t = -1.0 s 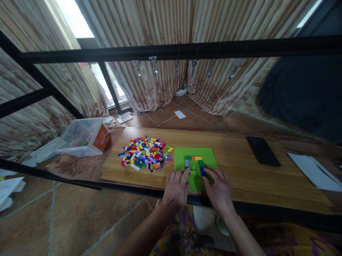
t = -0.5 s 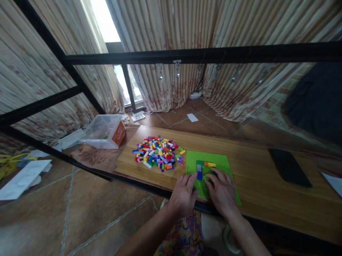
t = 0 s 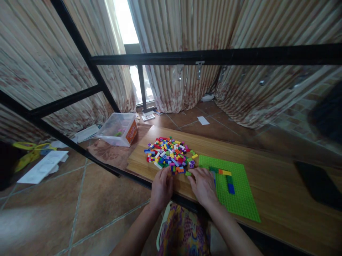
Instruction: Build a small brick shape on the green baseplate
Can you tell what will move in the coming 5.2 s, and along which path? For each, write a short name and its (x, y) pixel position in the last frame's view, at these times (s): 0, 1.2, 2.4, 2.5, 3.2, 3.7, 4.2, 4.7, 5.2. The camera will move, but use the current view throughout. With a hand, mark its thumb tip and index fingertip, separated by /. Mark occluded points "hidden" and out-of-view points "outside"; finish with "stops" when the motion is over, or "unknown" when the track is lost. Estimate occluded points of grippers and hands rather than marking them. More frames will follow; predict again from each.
orange brick: (180, 170) (184, 167) hidden hidden (186, 183) (184, 182) (179, 176) stops
dark blue brick: hidden hidden (189, 193) (189, 193) (191, 183) (190, 179) (186, 167) stops
light blue brick: hidden hidden hidden (187, 198) (186, 192) (186, 188) (182, 179) (182, 176) (184, 176)
left hand: (171, 178)/(172, 167) (160, 172)/(159, 162) (191, 191)/(194, 192) (192, 193)/(194, 194) (191, 187)/(192, 181) (188, 186)/(190, 178) (183, 178)/(182, 170) stops
right hand: (190, 176)/(188, 173) (185, 168)/(183, 166) (189, 197)/(183, 186) (191, 197)/(184, 187) (189, 185)/(187, 179) (189, 180)/(186, 176) (187, 169)/(183, 163) (197, 184)/(192, 176) (196, 191)/(190, 186)

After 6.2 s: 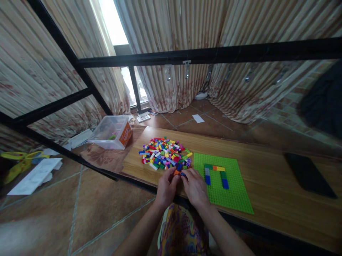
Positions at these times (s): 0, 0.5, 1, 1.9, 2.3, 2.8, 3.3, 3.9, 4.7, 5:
yellow brick: hidden hidden hidden hidden (176, 145) (172, 143) (197, 146) (212, 181) (211, 181) hidden
left hand: (180, 176)/(178, 168) (179, 175)/(179, 168) (177, 176)/(178, 167) (177, 178)/(181, 171) (177, 178)/(181, 171) (177, 177)/(181, 170) (178, 176)/(180, 170) (197, 184)/(202, 177) (203, 189)/(209, 180) (204, 193)/(211, 182)
right hand: (183, 176)/(180, 174) (186, 175)/(183, 173) (189, 178)/(185, 173) (177, 154)/(172, 153) (176, 143)/(174, 142) (172, 143)/(171, 144) (198, 148)/(194, 146) (214, 184)/(211, 182) (212, 183)/(210, 182) (211, 183)/(210, 183)

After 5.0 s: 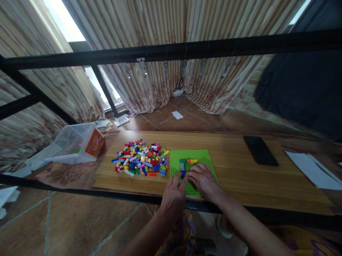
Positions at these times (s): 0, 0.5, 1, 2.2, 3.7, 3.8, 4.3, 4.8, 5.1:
small purple brick: (166, 164) (166, 164) (166, 164) (166, 164) hidden hidden (191, 179) stops
left hand: (182, 189)/(187, 177) (181, 190)/(187, 176) (193, 190)/(192, 175) (197, 192)/(193, 171) (166, 168)/(167, 164) (167, 167)/(169, 164) (192, 180)/(195, 176) (191, 183)/(192, 180) (193, 184)/(194, 182)
right hand: (187, 178)/(186, 178) (188, 178)/(185, 177) (219, 178)/(215, 176) stops

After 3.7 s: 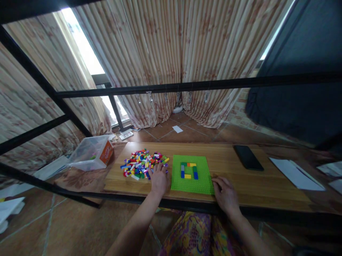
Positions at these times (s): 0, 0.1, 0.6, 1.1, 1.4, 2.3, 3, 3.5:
small purple brick: hidden hidden (188, 181) (188, 182) (188, 182) (193, 175) stops
left hand: (167, 172)/(168, 169) (167, 171)/(169, 169) (189, 181)/(191, 178) (188, 184)/(189, 182) (189, 185)/(190, 184) (192, 178)/(194, 175) (192, 178)/(195, 177) (191, 180)/(194, 174)

